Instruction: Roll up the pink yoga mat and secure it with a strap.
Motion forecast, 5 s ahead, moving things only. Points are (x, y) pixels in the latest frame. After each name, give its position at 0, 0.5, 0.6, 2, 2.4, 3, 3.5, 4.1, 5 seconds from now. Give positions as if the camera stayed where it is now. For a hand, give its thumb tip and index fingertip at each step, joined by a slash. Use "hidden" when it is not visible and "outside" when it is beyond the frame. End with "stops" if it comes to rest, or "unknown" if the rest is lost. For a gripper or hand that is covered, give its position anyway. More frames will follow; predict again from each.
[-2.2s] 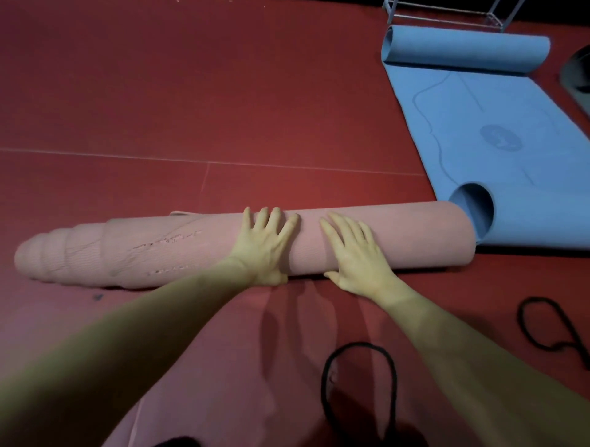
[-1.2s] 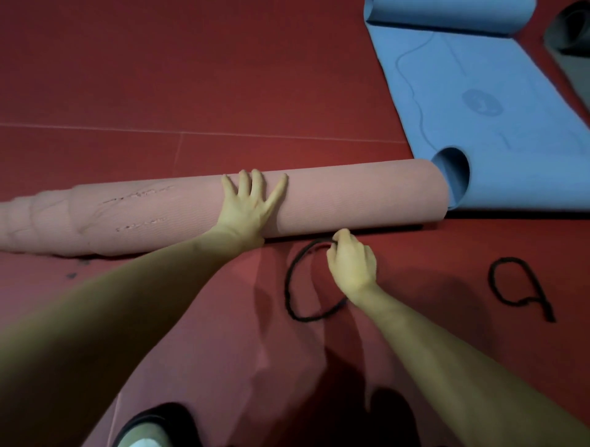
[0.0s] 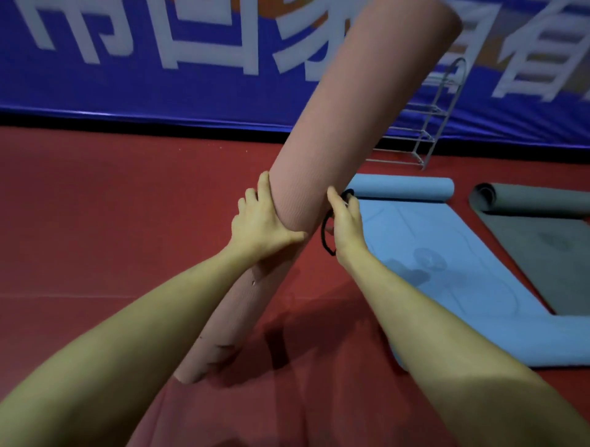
pink yoga mat: (300, 189) (288, 197) (289, 209) (298, 127) (287, 158) (290, 264) (288, 274) (286, 289) (304, 288)
black loop strap: (336, 221) (329, 196) (328, 207) (374, 75) (357, 110) (365, 90) (372, 74) (302, 104) (327, 126)
left hand: (307, 235)/(265, 169) (308, 233)/(254, 179) (305, 233)/(257, 190) outside outside (272, 118)/(277, 110) (278, 123)/(265, 66) (285, 122)/(277, 124) (273, 139)/(274, 125)
right hand: (326, 186)/(330, 189) (318, 176)/(320, 166) (318, 185)/(320, 174) outside outside/(373, 7) (351, 131)/(339, 145) (322, 75)/(321, 65) (316, 113)/(325, 124) (375, 123)/(373, 140)

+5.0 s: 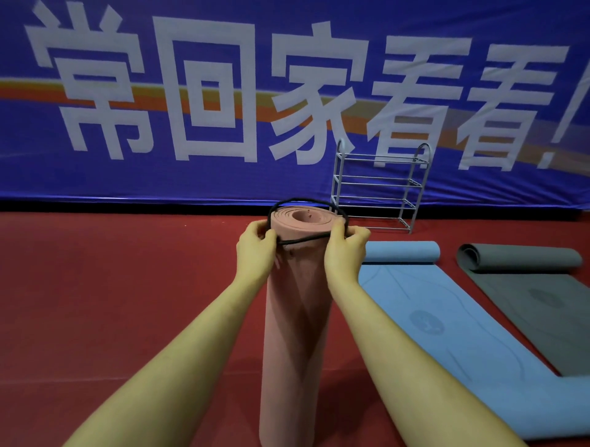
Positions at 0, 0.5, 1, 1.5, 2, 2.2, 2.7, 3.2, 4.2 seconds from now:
pink yoga mat: (295, 355) (290, 361) (290, 361) (290, 361) (290, 361) (290, 361) (290, 361) (292, 348) (310, 390)
black loop strap: (308, 226) (302, 246) (299, 255) (300, 277) (295, 285) (296, 311) (291, 351) (290, 348) (297, 332)
left hand: (270, 231)/(270, 220) (258, 232)/(261, 229) (254, 212)/(257, 233) (269, 238)/(269, 243) (252, 277)/(257, 274) (252, 302)/(259, 298) (257, 334)/(260, 334) (265, 316)/(265, 325) (288, 302)/(295, 302)
right hand: (344, 218)/(345, 229) (345, 242)/(343, 230) (335, 230)/(338, 235) (323, 240)/(324, 240) (331, 275)/(327, 272) (329, 299)/(327, 304) (319, 335)/(318, 343) (320, 328)/(330, 338) (308, 339)/(328, 323)

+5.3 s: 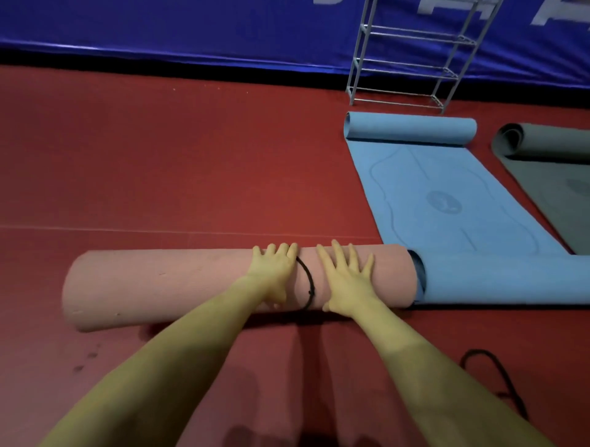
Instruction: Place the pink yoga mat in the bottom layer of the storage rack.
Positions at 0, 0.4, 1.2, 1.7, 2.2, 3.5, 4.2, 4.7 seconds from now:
pink yoga mat: (244, 283) (242, 294) (238, 280) (246, 218) hidden hidden outside outside
black loop strap: (310, 281) (299, 295) (285, 266) (302, 223) outside outside outside outside
left hand: (276, 305)/(291, 239) (283, 316)/(281, 257) (227, 322)/(233, 255) (232, 272)/(243, 211) outside outside outside outside
right hand: (324, 306)/(321, 243) (302, 314)/(302, 262) (271, 321)/(263, 254) (286, 278)/(280, 217) outside outside outside outside

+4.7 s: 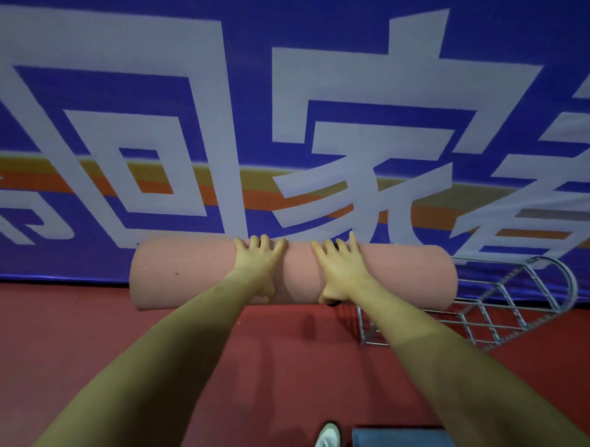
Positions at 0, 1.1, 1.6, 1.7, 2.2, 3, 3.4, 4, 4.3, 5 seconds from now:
pink yoga mat: (295, 273) (280, 301) (288, 309) (290, 310) (305, 314) (315, 317) (340, 317) (339, 316) (340, 316) (359, 314)
black loop strap: (336, 247) (294, 288) (305, 299) (308, 299) (321, 301) (333, 305) (358, 307) (355, 315) (354, 315) (378, 316)
left hand: (268, 294)/(281, 236) (266, 313)/(266, 287) (278, 323)/(280, 299) (281, 323)/(283, 300) (295, 327)/(296, 304) (308, 329)/(309, 305) (331, 328)/(331, 305) (302, 329)/(301, 298) (293, 330)/(295, 300) (322, 320)/(324, 300)
right hand: (321, 299)/(315, 240) (292, 311)/(283, 287) (302, 323)/(297, 299) (304, 322)/(299, 299) (318, 326)/(312, 302) (327, 329)/(323, 304) (352, 327)/(348, 306) (313, 330)/(316, 301) (301, 330)/(301, 300) (332, 321)/(336, 298)

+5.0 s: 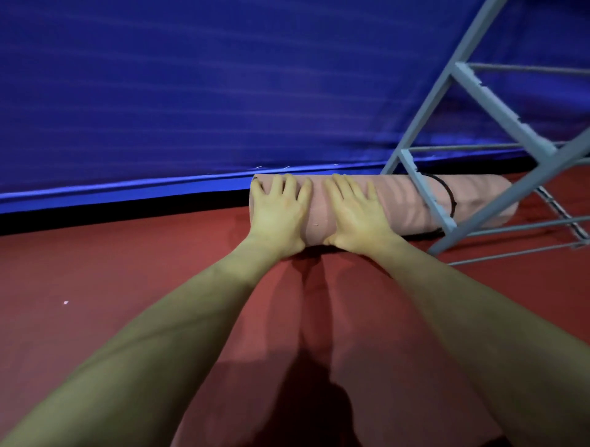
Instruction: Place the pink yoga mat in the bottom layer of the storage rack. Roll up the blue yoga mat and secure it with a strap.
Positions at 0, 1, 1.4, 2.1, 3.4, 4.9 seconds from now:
pink yoga mat: (392, 206) (398, 208) (414, 210) (429, 209) stops
black loop strap: (451, 196) (466, 197) (473, 200) (483, 199) (459, 203) (459, 203)
left hand: (299, 242)/(294, 189) (322, 240)/(317, 179) (336, 246)/(316, 189) (320, 221)/(313, 191) unknown
right hand: (325, 239)/(326, 179) (393, 201)/(409, 189) (351, 190)/(354, 183) (325, 220)/(342, 193) unknown

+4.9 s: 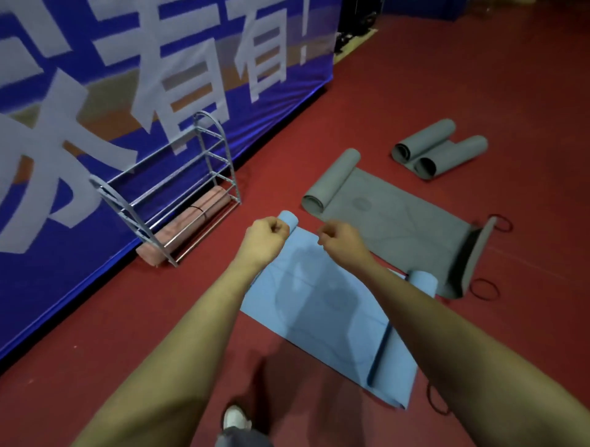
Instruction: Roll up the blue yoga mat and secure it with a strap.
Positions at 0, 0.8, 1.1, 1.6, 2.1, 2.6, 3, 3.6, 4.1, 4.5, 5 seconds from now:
blue yoga mat: (323, 300) (323, 300) (323, 300) (323, 300) (323, 300) (323, 300) (323, 300) (406, 311) (416, 318) (420, 321) (430, 323)
left hand: (285, 232)/(286, 239) (468, 242)/(471, 247) (480, 212)/(482, 217) (532, 198)/(527, 200) (550, 230)/(540, 231) (509, 283)/(500, 284) (455, 316)/(445, 314) (433, 335)/(417, 329) (447, 354)/(431, 340) (450, 359)/(435, 346) (452, 352)/(441, 345)
right hand: (324, 236)/(316, 239) (494, 246)/(488, 251) (508, 212)/(510, 215) (540, 194)/(535, 198) (553, 215)/(546, 221) (508, 268)/(502, 272) (458, 295)/(452, 297) (440, 329)/(422, 308) (452, 336)/(435, 325) (455, 340)/(439, 330) (458, 339)/(445, 327)

